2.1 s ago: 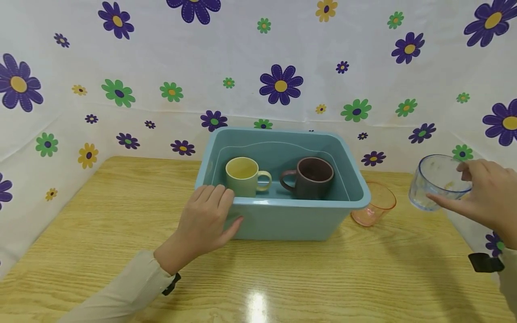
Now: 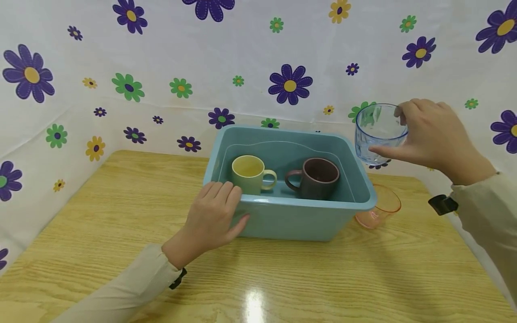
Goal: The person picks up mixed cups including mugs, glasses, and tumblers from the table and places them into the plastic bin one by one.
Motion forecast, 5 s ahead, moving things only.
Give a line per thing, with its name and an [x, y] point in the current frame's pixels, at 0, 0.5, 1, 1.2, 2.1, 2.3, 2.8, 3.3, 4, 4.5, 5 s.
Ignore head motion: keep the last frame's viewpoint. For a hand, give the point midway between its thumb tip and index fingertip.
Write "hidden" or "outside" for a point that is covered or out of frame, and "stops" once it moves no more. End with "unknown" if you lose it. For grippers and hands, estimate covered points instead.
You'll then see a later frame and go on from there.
clear blue glass: [380, 134] [360, 128] [333, 127] [321, 128] [270, 144] [265, 152] [251, 172] [246, 180] [243, 188] stops
right hand: [370, 138] [351, 132] [325, 130] [315, 130] [267, 144] [261, 150] [248, 165] [242, 180] [233, 190] stops

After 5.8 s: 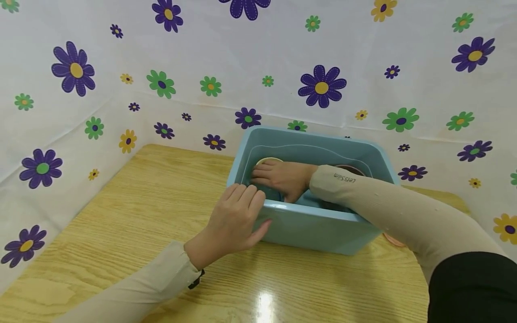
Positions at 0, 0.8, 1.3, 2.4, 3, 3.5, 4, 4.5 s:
right hand: [254, 193] [257, 194] [260, 186] [297, 161] [374, 166] [416, 185] [420, 205] [407, 214]

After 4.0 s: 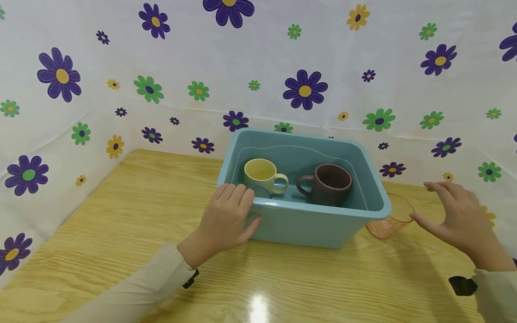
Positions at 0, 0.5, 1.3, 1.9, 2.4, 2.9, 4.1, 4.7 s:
right hand: [397, 198] [387, 208] [378, 208] [376, 208] [374, 209] [375, 210] [381, 210] [384, 212]

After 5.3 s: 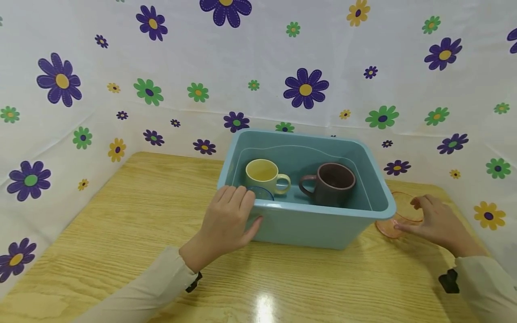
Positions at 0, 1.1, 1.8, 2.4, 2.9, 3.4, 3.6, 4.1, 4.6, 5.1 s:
clear pink glass: [400, 215] [406, 213] [426, 193] [440, 172] [445, 154] [428, 130] [416, 125] [373, 120] [333, 129] [320, 140]
right hand: [387, 213] [393, 210] [412, 195] [424, 173] [428, 153] [412, 136] [401, 131] [359, 124] [322, 131] [310, 139]

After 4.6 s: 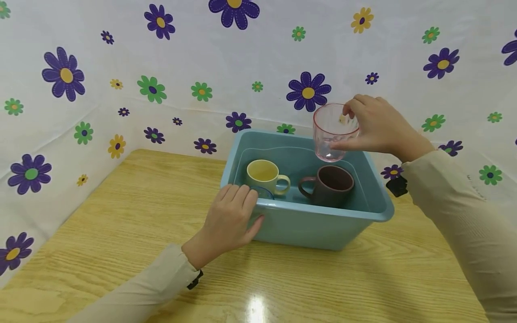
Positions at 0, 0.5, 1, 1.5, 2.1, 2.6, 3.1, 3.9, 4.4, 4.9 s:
clear pink glass: [335, 132] [322, 142] [312, 153] [304, 169] [297, 178] [291, 186] [292, 190] [298, 195] [298, 196] hidden
right hand: [324, 134] [312, 141] [304, 151] [295, 166] [288, 174] [284, 184] [286, 192] [291, 196] [291, 195] unknown

